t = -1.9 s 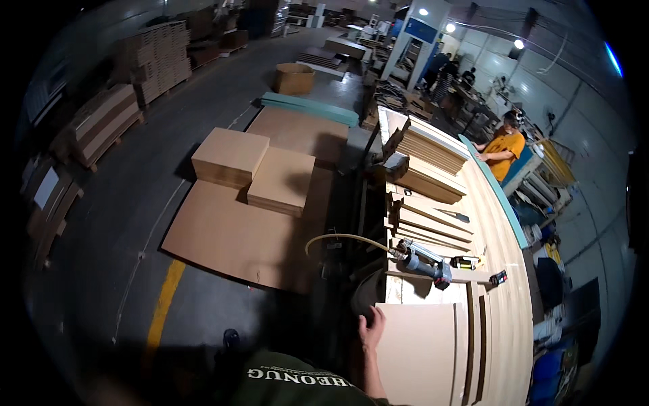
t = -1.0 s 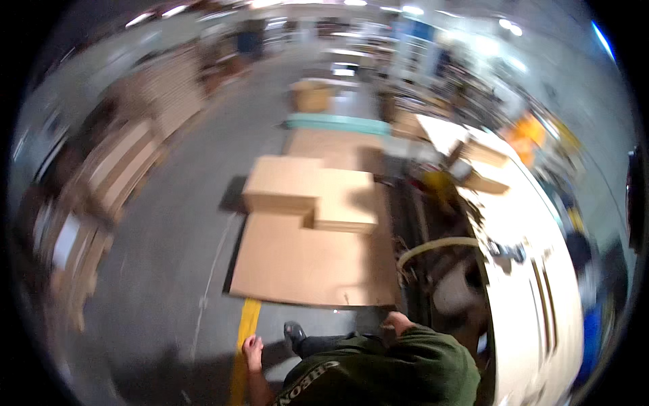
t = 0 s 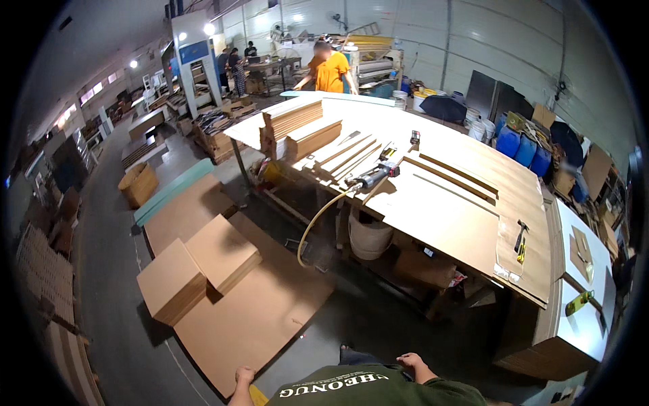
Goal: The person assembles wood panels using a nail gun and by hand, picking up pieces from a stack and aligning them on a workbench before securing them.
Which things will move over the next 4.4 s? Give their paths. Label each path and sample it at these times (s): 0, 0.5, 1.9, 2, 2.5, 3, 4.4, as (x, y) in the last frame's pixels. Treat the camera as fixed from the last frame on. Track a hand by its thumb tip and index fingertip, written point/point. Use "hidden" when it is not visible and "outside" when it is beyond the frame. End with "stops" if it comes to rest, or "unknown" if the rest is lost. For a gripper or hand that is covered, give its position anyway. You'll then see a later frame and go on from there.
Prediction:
narrow MDF strip: hidden hidden (313, 131) (306, 133) (325, 144) (399, 209) (367, 178)
left hand: (254, 372)/(251, 373) (274, 347)/(269, 347) (295, 153)/(292, 146) (292, 151)/(289, 145) (309, 163)/(310, 166) (354, 223)/(358, 228) (331, 196)/(333, 194)
right hand: (392, 361)/(395, 363) (371, 332)/(376, 332) (321, 208)/(319, 206) (327, 204)/(326, 202) (343, 190)/(348, 187) (388, 219)/(407, 212) (362, 183)/(371, 175)

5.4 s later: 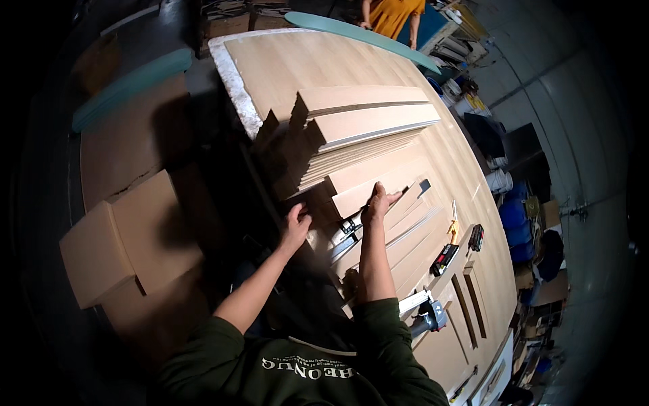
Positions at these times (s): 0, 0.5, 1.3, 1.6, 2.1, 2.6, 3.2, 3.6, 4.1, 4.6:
stack of white-backed MDF strips: (373, 183) (384, 188) (373, 187) (352, 214) (348, 204) (338, 209) (331, 249) (365, 341) outside outside
narrow MDF strip: (380, 188) (393, 192) (380, 190) (363, 218) (355, 211) (336, 221) (328, 258) (357, 339) outside outside
narrow MDF strip: (373, 171) (386, 177) (373, 174) (359, 195) (348, 188) (335, 195) (325, 234) (357, 328) outside outside
left hand: (307, 215)/(303, 204) (339, 225)/(325, 211) (328, 229)/(319, 192) (304, 252)/(298, 216) (283, 210)/(297, 214) (289, 196)/(297, 216) (287, 265)/(296, 236) (316, 397)/(305, 329) outside/(324, 397) outside
right hand: (377, 182)/(395, 190) (388, 200)/(373, 192) (375, 196)/(360, 187) (357, 228)/(339, 216) (330, 235)/(328, 225) (320, 236)/(324, 227) (312, 284)/(315, 257) (329, 382)/(329, 334) outside outside

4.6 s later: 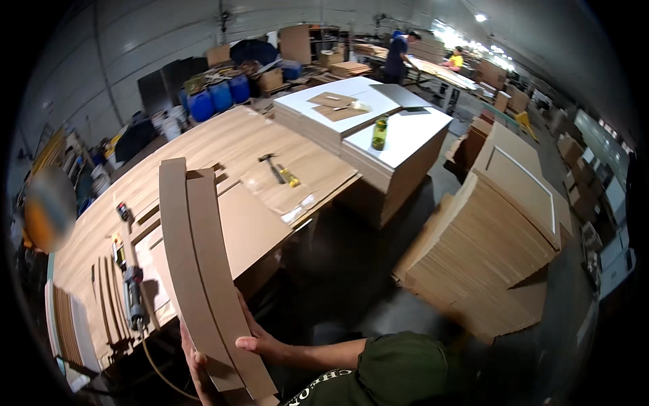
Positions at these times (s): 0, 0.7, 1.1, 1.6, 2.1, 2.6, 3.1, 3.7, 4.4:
stack of white-backed MDF strips: (205, 279) (330, 182) (318, 169) (309, 162) (304, 156) stops
narrow MDF strip: (219, 284) (339, 183) (328, 168) (319, 157) hidden hidden hidden hidden hidden
narrow MDF strip: (185, 276) (324, 182) (313, 170) (304, 162) (293, 167) (183, 266) (180, 279) stops
left hand: (198, 334)/(191, 309) (327, 194)/(325, 193) (325, 183)/(315, 186) (321, 171)/(304, 181) (306, 182)/(305, 185) (212, 296)/(200, 290) (204, 301)/(183, 300) (198, 299)/(178, 298) (196, 299)/(178, 297)
right hand: (241, 340)/(238, 289) (347, 192)/(339, 198) (334, 177)/(330, 185) (327, 159)/(320, 167) (335, 142)/(329, 145) (251, 226)/(243, 221) (190, 282)/(182, 260) (187, 277)/(176, 257) (190, 278)/(177, 257)

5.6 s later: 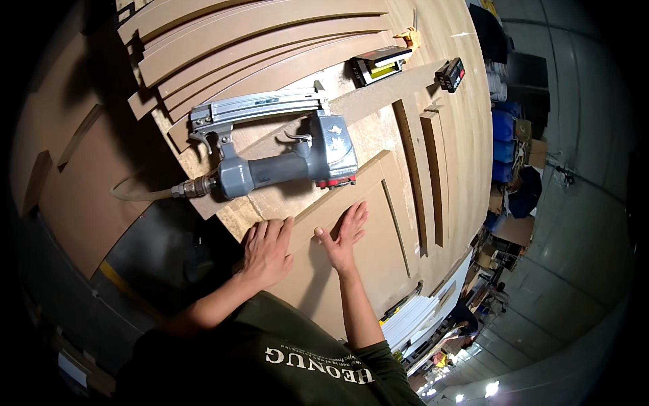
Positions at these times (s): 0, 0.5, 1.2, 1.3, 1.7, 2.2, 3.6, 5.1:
narrow MDF strip: (322, 208) (318, 215) (324, 206) (313, 214) (309, 223) (309, 223) (313, 206) (309, 208)
left hand: (290, 256)/(289, 219) (368, 189)/(369, 159) (311, 231)/(310, 205) (281, 258)/(279, 229) (257, 282)/(249, 254) (259, 281)/(250, 255) (330, 213)/(330, 178) (360, 173)/(361, 150)
right hand: (314, 230)/(357, 203) (311, 236)/(341, 208) (313, 224)/(354, 198) (314, 223)/(355, 198) (323, 221)/(362, 197) (323, 223)/(361, 198) (305, 217)/(345, 192) (301, 225)/(336, 195)

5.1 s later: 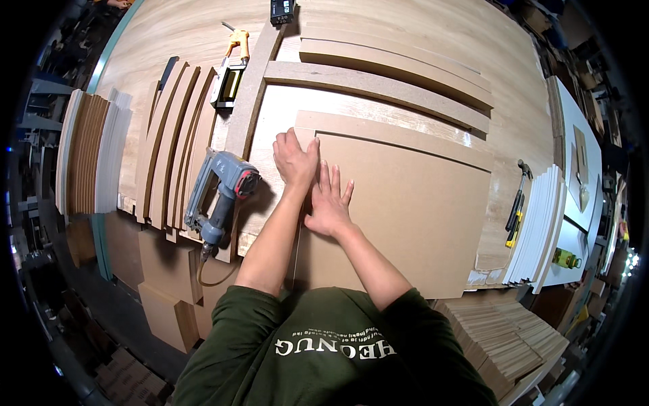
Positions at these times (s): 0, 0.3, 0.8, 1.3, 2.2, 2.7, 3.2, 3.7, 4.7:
left hand: (315, 142)/(294, 130) (314, 142)/(295, 131) (315, 140)/(293, 130) (316, 164)/(286, 143) (304, 277)/(280, 261) (303, 277)/(280, 261) (310, 191)/(284, 169) (311, 154)/(290, 139) (313, 140)/(293, 132)

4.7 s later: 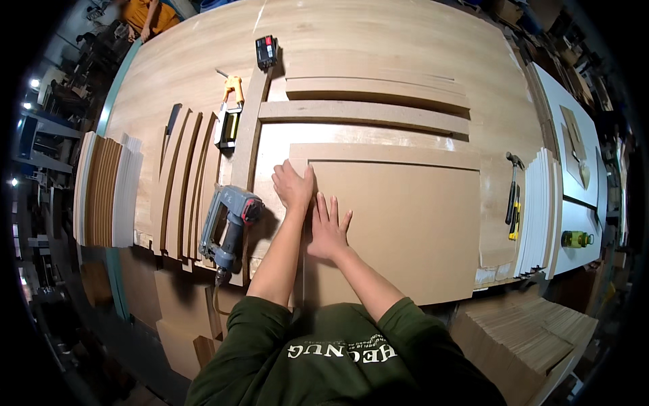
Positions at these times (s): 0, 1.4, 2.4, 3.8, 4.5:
gray pneumatic nail gun: (229, 225) (213, 212) (259, 180) (253, 234) (255, 278)
left hand: (308, 170)/(290, 165) (222, 216)/(218, 211) (268, 172)/(266, 176) (264, 235)/(260, 236) (264, 282)/(260, 282)

